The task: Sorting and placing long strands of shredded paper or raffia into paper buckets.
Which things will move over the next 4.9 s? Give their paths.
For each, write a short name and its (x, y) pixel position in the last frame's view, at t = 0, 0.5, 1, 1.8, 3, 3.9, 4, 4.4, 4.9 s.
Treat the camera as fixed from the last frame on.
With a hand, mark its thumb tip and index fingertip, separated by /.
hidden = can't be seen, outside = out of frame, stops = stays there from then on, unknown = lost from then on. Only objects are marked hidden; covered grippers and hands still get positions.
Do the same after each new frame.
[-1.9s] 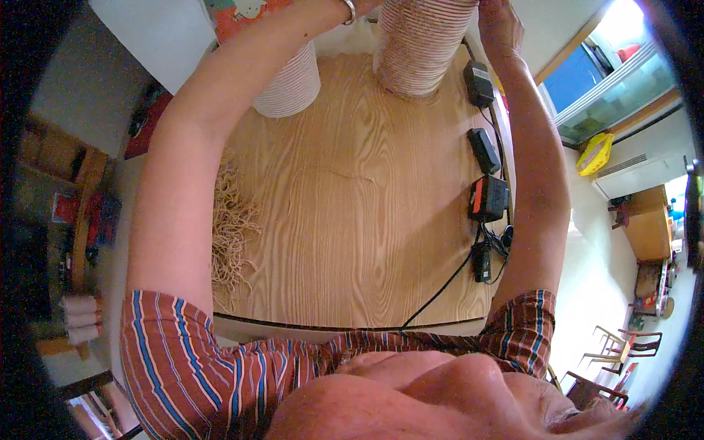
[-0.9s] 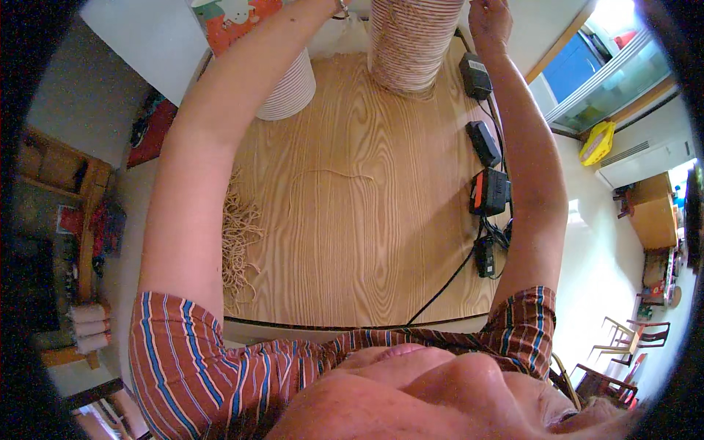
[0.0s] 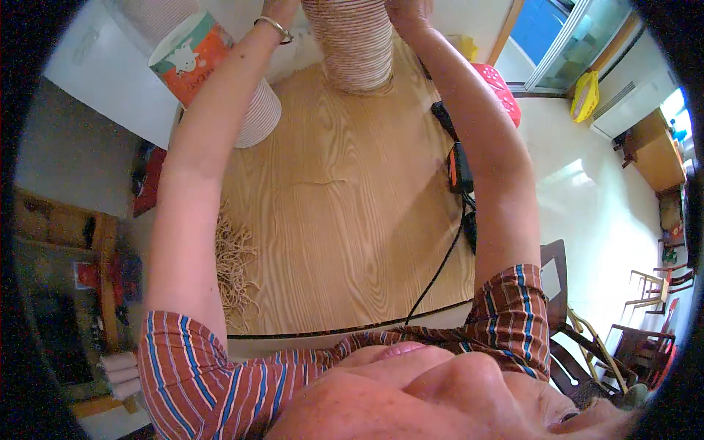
tall stack of paper buckets with twine handles: (353, 40) (358, 42) (341, 33) (326, 31) stops
left hand: outside outside outside (284, 93)/(280, 68) (256, 325)/(255, 317) (267, 328)/(264, 324) (268, 331)/(266, 328) (191, 249)/(152, 231) (187, 49)/(149, 29)
right hand: outside outside (395, 2)/outside (350, 72)/(348, 68) (256, 256)/(257, 248) (275, 240)/(274, 233) (276, 237)/(276, 230) (283, 236)/(283, 228) (276, 247)/(273, 240)

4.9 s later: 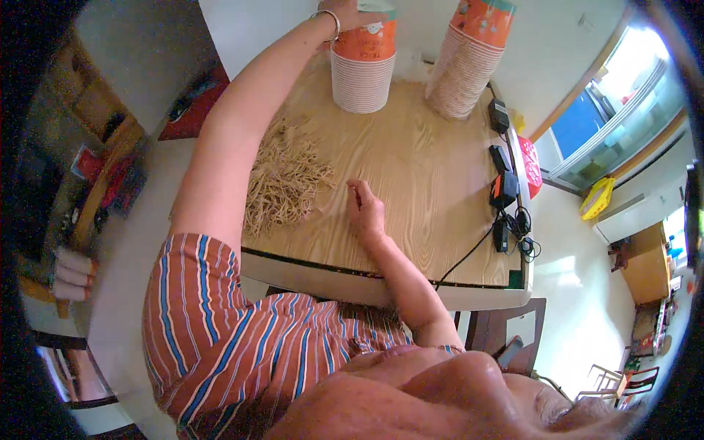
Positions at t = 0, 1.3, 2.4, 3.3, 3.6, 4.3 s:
orange trick-or-treat paper bucket: hidden hidden hidden (348, 173) (364, 194) (382, 194)
left hand: (380, 20)/outside (398, 9)/outside outside (305, 168)/(310, 136) (312, 145)/(346, 156) (327, 145)/(362, 167)
right hand: (352, 190)/(351, 184) (348, 196)/(349, 189) (346, 196)/(346, 190) (417, 165)/(424, 145) (415, 171)/(416, 157) (430, 166)/(430, 163)

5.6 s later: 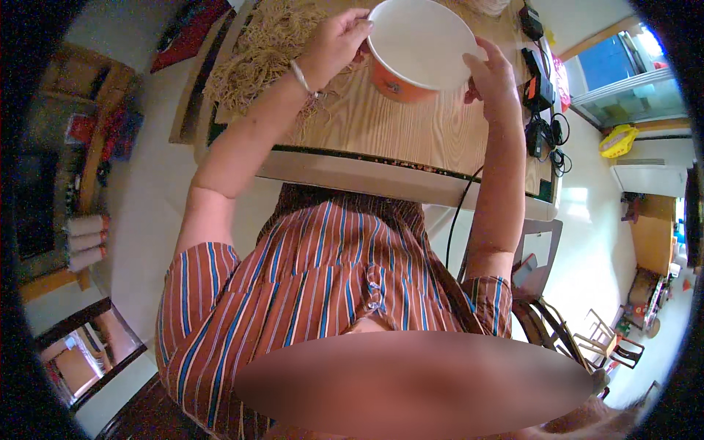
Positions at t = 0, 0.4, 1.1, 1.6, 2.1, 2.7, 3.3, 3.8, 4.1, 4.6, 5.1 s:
orange trick-or-treat paper bucket: (419, 52) (419, 54) (412, 62) (404, 72) (397, 75) (387, 89) stops
tall stack of paper buckets with twine handles: (486, 5) (486, 5) (486, 5) (486, 5) (486, 5) outside outside outside outside outside outside
left hand: (367, 23)/(373, 16) (376, 20)/(376, 14) (363, 33)/(369, 26) (355, 36)/(363, 30) (347, 32)/(354, 27) outside outside outside outside outside outside
right hand: (462, 55)/(470, 39) (457, 54)/(468, 49) (449, 80)/(464, 70) (452, 70)/(462, 80) (483, 2)/(490, 3) outside outside outside outside outside outside

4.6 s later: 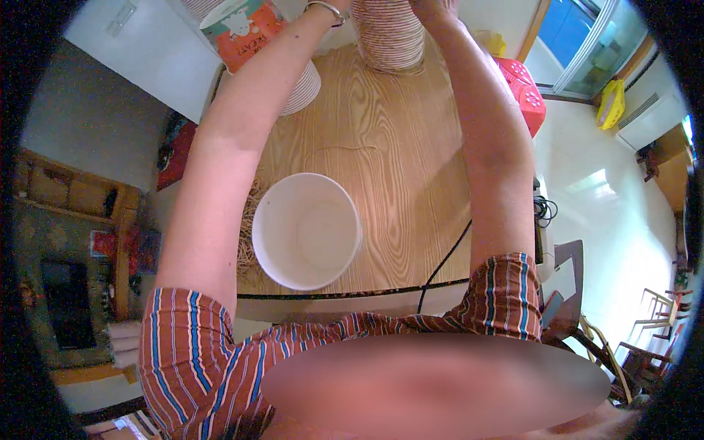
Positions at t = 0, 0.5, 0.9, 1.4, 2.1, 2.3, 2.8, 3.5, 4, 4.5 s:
tall stack of paper buckets with twine handles: (388, 32) (385, 31) (376, 33) (371, 30) (374, 28) (370, 25) (367, 34) (309, 48) stops
left hand: outside outside outside outside outside outside outside (278, 98)/(281, 77) (249, 196)/(249, 190) (260, 170)/(260, 165)
right hand: outside outside outside outside outside outside outside (380, 60)/(368, 42) (341, 176)/(326, 164) (338, 204)/(326, 191)

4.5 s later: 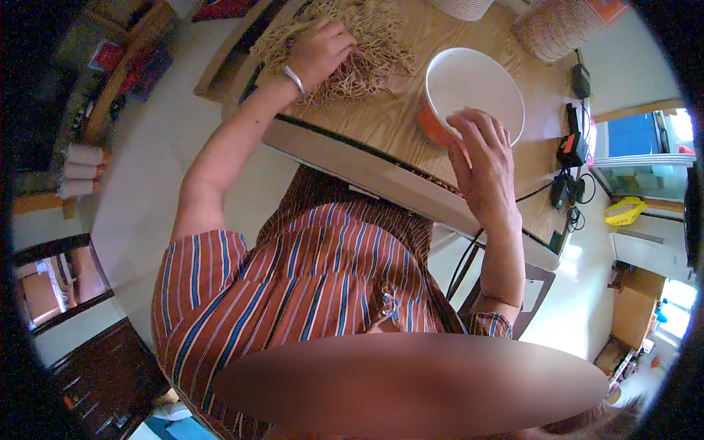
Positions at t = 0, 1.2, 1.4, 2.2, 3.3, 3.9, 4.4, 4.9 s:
single strand of tan paper twine: hidden hidden hidden hidden (386, 75) (419, 99) (421, 89) (415, 94)
left hand: (347, 50)/(350, 45) (342, 38)/(347, 30) (342, 38)/(346, 29) (346, 29)/(347, 26) (368, 78)/(379, 67) (397, 117)/(402, 99) (413, 115)/(417, 102) (409, 104)/(405, 102)
right hand: (452, 142)/(451, 122) (422, 143)/(423, 120) (422, 139)/(422, 119) (409, 132)/(404, 117) (413, 57)/(387, 48) (437, 69)/(417, 84) (443, 68)/(421, 83) (434, 69)/(426, 67)

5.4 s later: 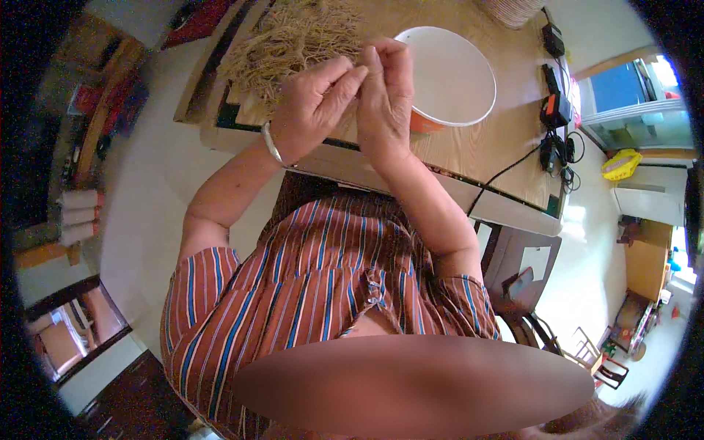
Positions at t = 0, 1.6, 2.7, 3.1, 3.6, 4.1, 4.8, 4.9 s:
orange trick-or-treat paper bucket: (442, 78) (442, 78) (425, 91) (443, 99) (449, 108) (426, 110) (401, 117) (404, 122)
single strand of tan paper twine: (364, 68) (422, 72) (404, 66) (390, 64) (392, 66) (387, 78) (393, 84) (397, 92)
left hand: (361, 77)/(353, 81) (401, 62)/(395, 67) (395, 63)/(391, 74) (381, 63)/(382, 69) (373, 63)/(383, 65) (370, 79)/(377, 73) (362, 84)/(355, 81) (364, 90)/(356, 88)
right hand: (369, 54)/(368, 47) (426, 89)/(429, 51) (413, 74)/(420, 67) (402, 77)/(409, 69) (399, 85)/(404, 75) (399, 94)/(396, 81) (400, 89)/(408, 87) (398, 94)/(406, 93)

